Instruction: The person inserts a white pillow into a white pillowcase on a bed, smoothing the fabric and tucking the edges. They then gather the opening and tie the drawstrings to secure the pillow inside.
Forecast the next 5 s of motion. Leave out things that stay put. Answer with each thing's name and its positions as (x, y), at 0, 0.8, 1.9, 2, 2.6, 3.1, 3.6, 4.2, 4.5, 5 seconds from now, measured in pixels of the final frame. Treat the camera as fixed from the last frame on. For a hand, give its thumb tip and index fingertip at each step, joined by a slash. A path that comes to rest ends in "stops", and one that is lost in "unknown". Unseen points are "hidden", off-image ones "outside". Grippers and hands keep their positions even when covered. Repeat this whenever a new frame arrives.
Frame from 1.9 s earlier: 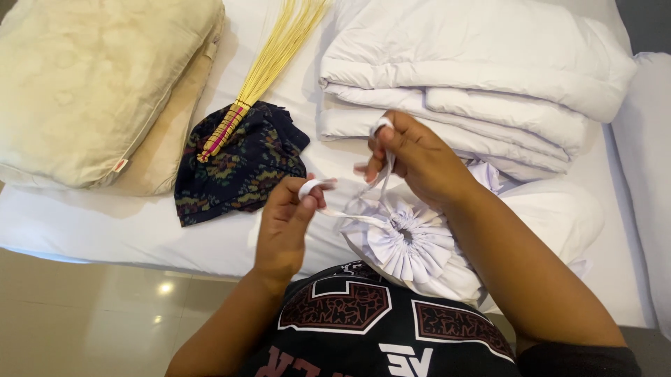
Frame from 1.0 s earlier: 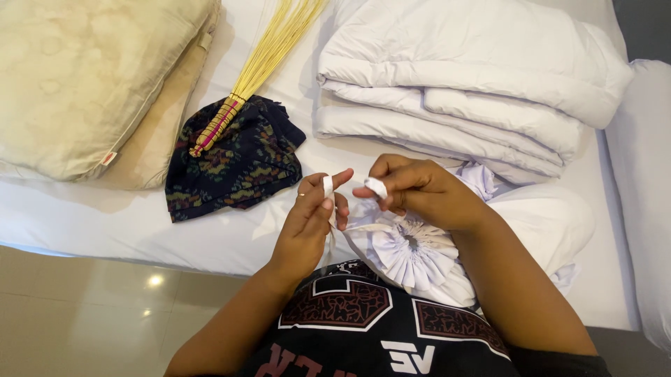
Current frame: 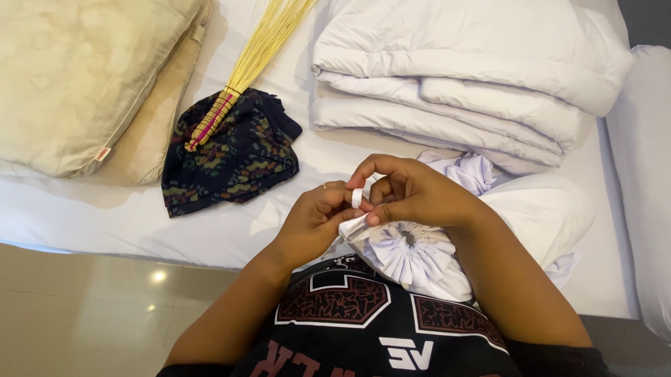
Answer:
white bolster pillow in drawstring pillowcase: (432, 245) (429, 242) (437, 238) (437, 239) (434, 236) (433, 236) (430, 235) (447, 206) (450, 205) (449, 210)
left hand: (364, 214)/(367, 210) (350, 196)/(353, 191) (367, 226)/(360, 229) (373, 245)/(367, 245) (382, 288)/(376, 290) (379, 321)/(372, 325) (318, 219)/(290, 172) (370, 242)/(389, 228) (367, 237)/(384, 228) (374, 242)/(390, 231)
right hand: (368, 224)/(357, 191) (369, 205)/(376, 190) (382, 194)/(391, 197) (387, 182)/(393, 191) (411, 166)/(406, 157) (413, 153)/(402, 149) (403, 235)/(401, 235) (404, 257)/(398, 249) (385, 265)/(388, 260) (407, 291)/(407, 299)

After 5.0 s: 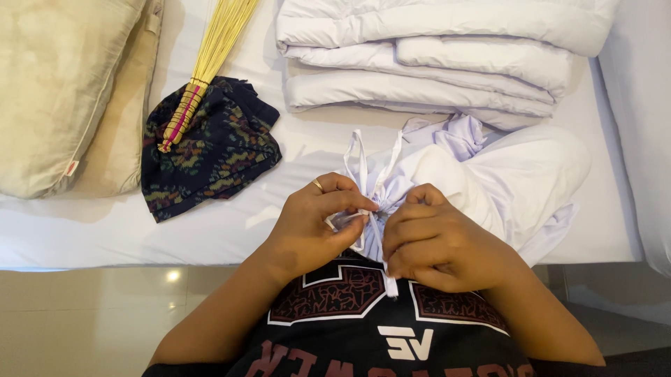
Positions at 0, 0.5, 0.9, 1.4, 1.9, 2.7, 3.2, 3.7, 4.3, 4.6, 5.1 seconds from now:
white bolster pillow in drawstring pillowcase: (432, 183) (429, 193) (411, 203) (427, 221) (422, 225) (415, 224) (416, 224) (417, 224) (416, 227) (412, 212) (412, 231)
left hand: (360, 226)/(374, 212) (361, 222)/(371, 208) (363, 223)/(376, 209) (374, 220)/(384, 224) (379, 245)/(353, 212) (349, 238)/(342, 239) (345, 246)/(343, 233) (327, 304)/(381, 256) (369, 244)/(379, 233) (373, 227)/(394, 208) (385, 239)/(395, 194)
right hand: (397, 272)/(397, 280) (412, 292)/(423, 304) (416, 236)/(414, 228) (400, 210)/(376, 185) (376, 208)/(384, 196) (404, 175)/(406, 180) (407, 182)/(408, 184) (422, 201)/(393, 191) (423, 204)/(403, 204) (396, 230)/(388, 221) (396, 201)/(393, 196)

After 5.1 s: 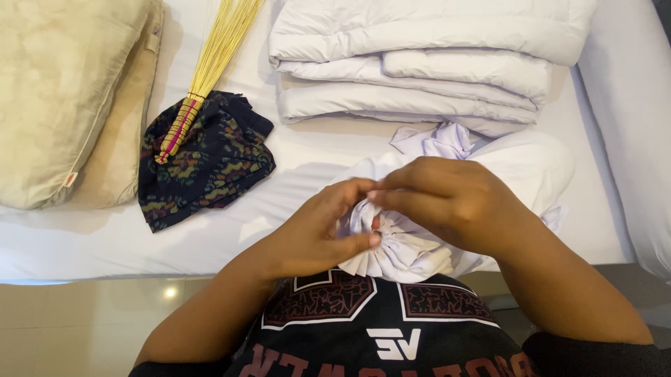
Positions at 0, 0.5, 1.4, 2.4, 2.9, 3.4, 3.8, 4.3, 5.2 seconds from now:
white bolster pillow in drawstring pillowcase: (404, 232) (402, 219) (401, 210) (408, 217) (408, 212) (411, 222) (411, 218) (413, 222) (426, 212)
left hand: (378, 241)/(388, 198) (364, 207)/(369, 189) (375, 245)/(378, 180) (395, 233)/(393, 179) (369, 219)/(389, 179) (380, 226)/(394, 175) (374, 208)/(394, 177) (375, 209)/(394, 178) (396, 223)/(395, 200)
right hand: (387, 204)/(385, 198) (395, 245)/(381, 217) (392, 215)/(384, 202) (424, 218)/(402, 167) (397, 217)/(400, 202) (399, 209)/(390, 172) (408, 199)/(404, 187) (405, 205)/(399, 177) (402, 182)/(410, 163)

